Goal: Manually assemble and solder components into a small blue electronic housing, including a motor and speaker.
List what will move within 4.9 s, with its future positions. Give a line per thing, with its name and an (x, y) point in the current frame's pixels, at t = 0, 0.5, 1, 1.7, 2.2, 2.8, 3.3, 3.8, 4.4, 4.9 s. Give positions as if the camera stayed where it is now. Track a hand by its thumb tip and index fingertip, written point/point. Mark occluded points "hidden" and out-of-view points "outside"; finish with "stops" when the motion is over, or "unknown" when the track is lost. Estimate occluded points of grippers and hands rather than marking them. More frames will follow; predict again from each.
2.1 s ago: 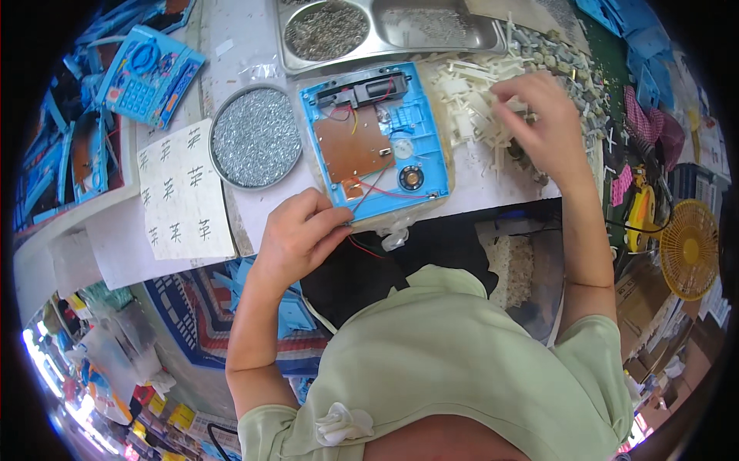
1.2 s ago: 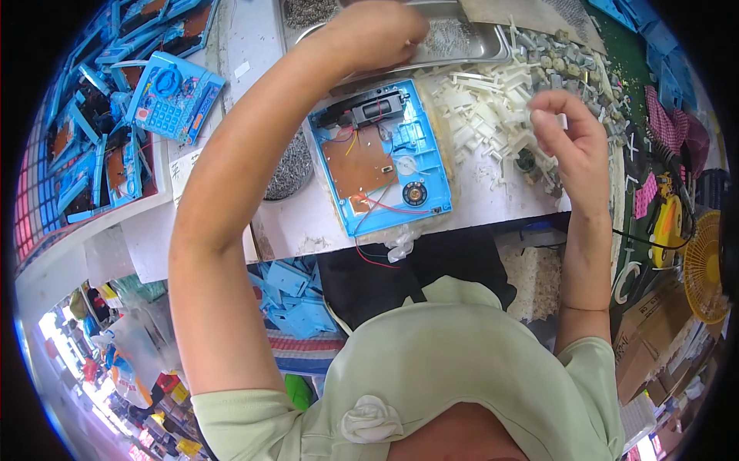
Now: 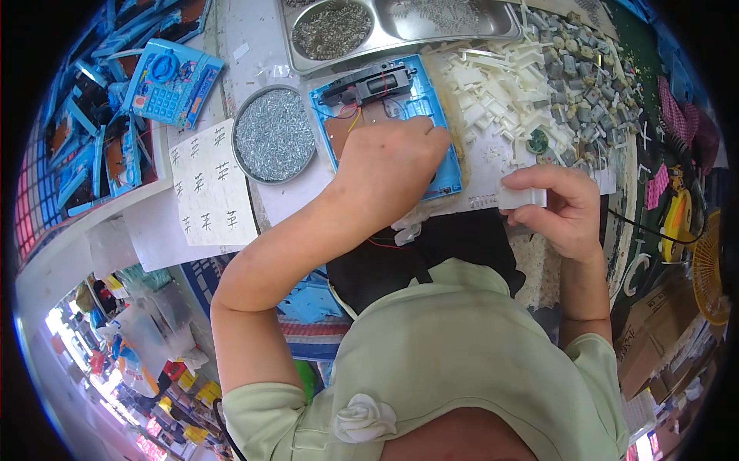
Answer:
white plastic lever piece: (522, 197) (532, 189) (451, 140) (438, 138) (426, 143) stops
small metal coil spring: (483, 201) (493, 191) (420, 142) hidden hidden hidden hidden hidden hidden hidden
small silver motor: hidden hidden hidden hidden hidden hidden hidden (569, 66) (572, 109) (607, 144)
left hand: (433, 154)/(431, 148) (426, 139)/(423, 130) (390, 135)/(386, 130) (389, 131)/(382, 129) (389, 132)/(383, 129) (395, 133)/(386, 131) (386, 137)/(379, 133) (427, 177)/(429, 167) (565, 110)/(556, 106) (594, 26)/(593, 21)
right hand: (511, 218)/(505, 181) (519, 212)/(515, 172) (461, 152)/(456, 131) (467, 151)/(449, 133) (451, 156)/(439, 136) (443, 157)/(435, 136) (480, 145)/(477, 123) (574, 75)/(580, 65) (566, 136)/(580, 102) (603, 165)/(610, 126)

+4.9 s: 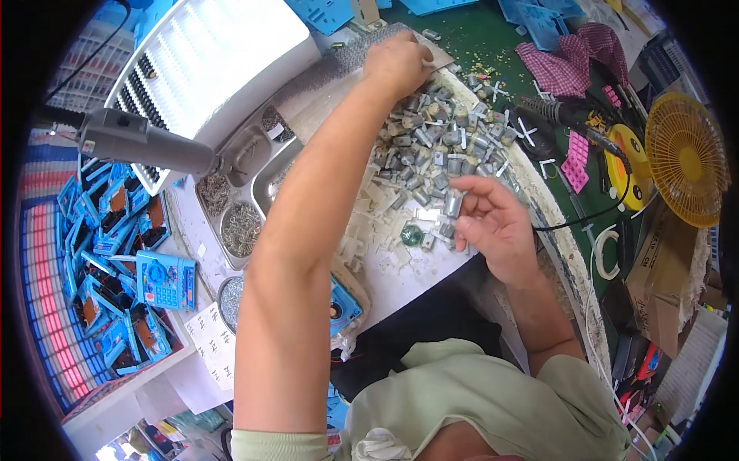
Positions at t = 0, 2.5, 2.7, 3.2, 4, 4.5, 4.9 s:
small silver motor: (454, 203) (361, 313) (359, 325) (351, 325) (319, 265) (317, 262) (309, 270)
left hand: (424, 69)/(422, 63) (353, 325)/(339, 322) (350, 333)/(337, 331) (343, 336)/(328, 329) (287, 284)/(264, 272) (284, 300)/(260, 285) (290, 292)/(276, 283)
right hand: (459, 224)/(450, 182) (366, 321)/(350, 300) (364, 335)/(348, 322) (366, 330)/(347, 323) (327, 262)/(318, 250) (326, 260)/(317, 250) (313, 264)/(291, 260)

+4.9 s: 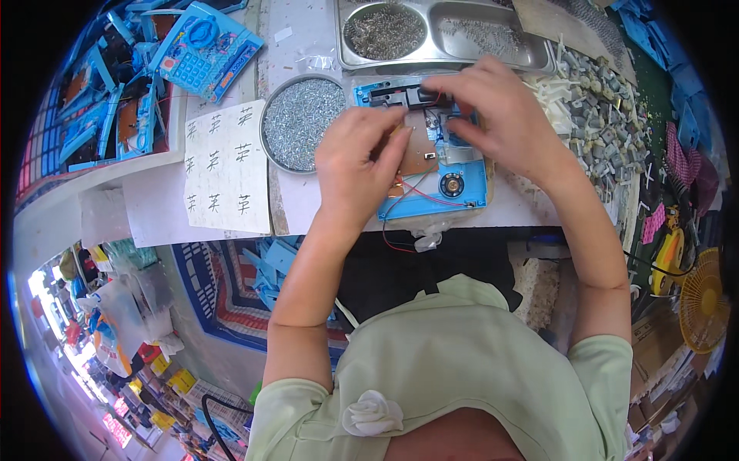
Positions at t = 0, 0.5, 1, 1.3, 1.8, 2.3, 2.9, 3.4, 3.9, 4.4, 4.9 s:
black soldering iron: hidden hidden hidden hidden (679, 189) (645, 192) (546, 203) (535, 195) (519, 203) stops
left hand: (400, 133)/(398, 112) (401, 151)/(409, 138) (422, 152)/(432, 137) (445, 127)/(449, 117) (444, 130)/(444, 125) (445, 138)/(447, 129) (448, 138)/(450, 128) (442, 136)/(449, 129) stops
right hand: (459, 122)/(443, 100) (441, 132)/(437, 126) (426, 102)/(428, 94) (493, 99)/(490, 88) (677, 220)/(672, 209) (680, 274)/(681, 255) (529, 209)/(544, 189) (517, 198)/(532, 179) (504, 203)/(521, 188) stops

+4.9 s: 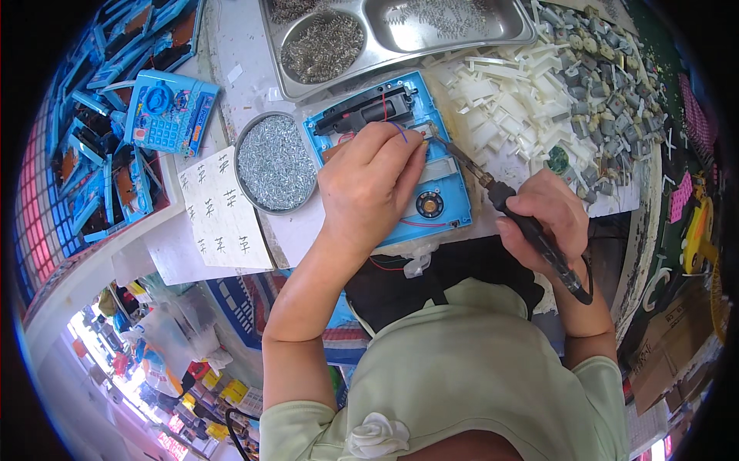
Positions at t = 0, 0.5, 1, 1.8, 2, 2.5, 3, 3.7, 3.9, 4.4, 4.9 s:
black soldering iron: (515, 210) (518, 209) (525, 209) (514, 208) (510, 210) (519, 208) (535, 206) stops
right hand: (497, 214)/(513, 198) (500, 213)/(517, 195) (504, 213)/(521, 194) (496, 212)/(511, 196) (496, 210)/(506, 202) (501, 212)/(515, 199) (515, 211)/(534, 194) (518, 210)/(535, 195) (516, 210)/(534, 196) stops

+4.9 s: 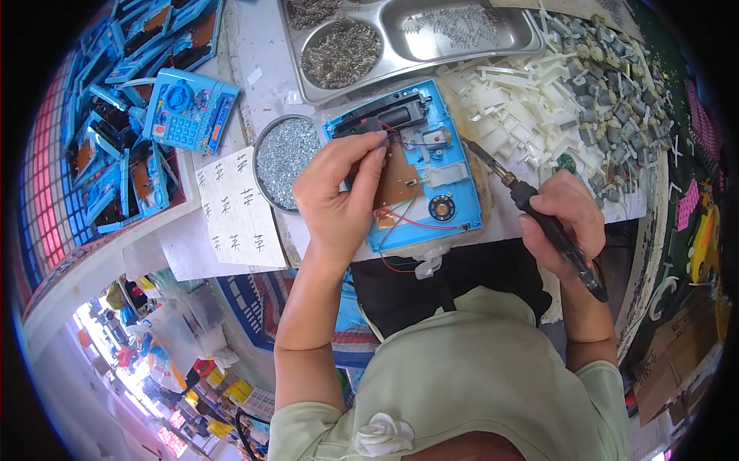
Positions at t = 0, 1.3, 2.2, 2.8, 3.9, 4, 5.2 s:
black soldering iron: (538, 212) (542, 209) (540, 214) (535, 205) (523, 200) (521, 201) (528, 203)
left hand: (376, 154)/(377, 138) (423, 144)/(428, 134) (417, 152)/(424, 147) (419, 142)/(427, 132) (423, 144)/(429, 134) (427, 144)/(431, 135) (428, 148)/(434, 135)
right hand: (520, 213)/(536, 198) (525, 211)/(541, 195) (523, 215)/(540, 198) (516, 205)/(532, 188) (506, 201)/(519, 182) (503, 200)/(517, 184) (510, 201)/(525, 185)

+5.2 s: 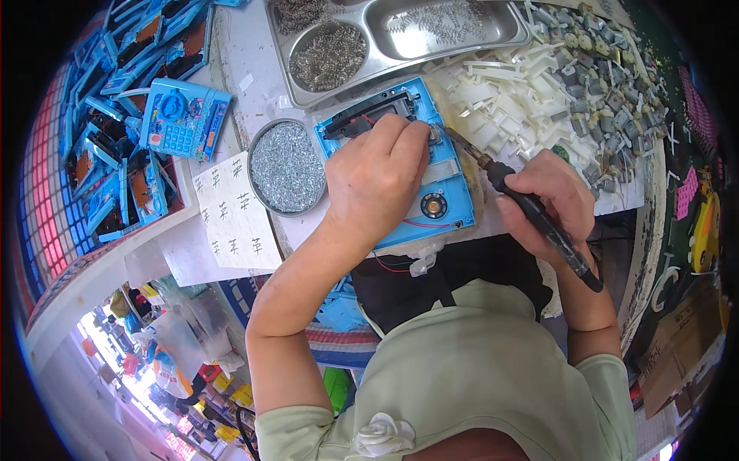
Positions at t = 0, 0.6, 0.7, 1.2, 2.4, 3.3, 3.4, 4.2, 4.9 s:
black soldering iron: (520, 196) (519, 193) (522, 190) (547, 185) (542, 187) (556, 181) (555, 181) (531, 172) (419, 124)
left hand: (418, 146)/(422, 132) (414, 143)/(424, 132) (414, 143)/(424, 132) (412, 144)/(422, 132) (412, 146)/(419, 131) (372, 146)/(378, 129) (363, 147)/(371, 132) (347, 144)/(349, 131) (391, 153)/(382, 131)
right hand: (501, 196)/(515, 178) (498, 192)/(509, 170) (501, 191)/(511, 168) (526, 184)/(542, 161) (521, 188)/(536, 165) (537, 185)/(552, 160) (535, 183)/(549, 156) (517, 181)/(528, 151) (405, 142)/(386, 96)

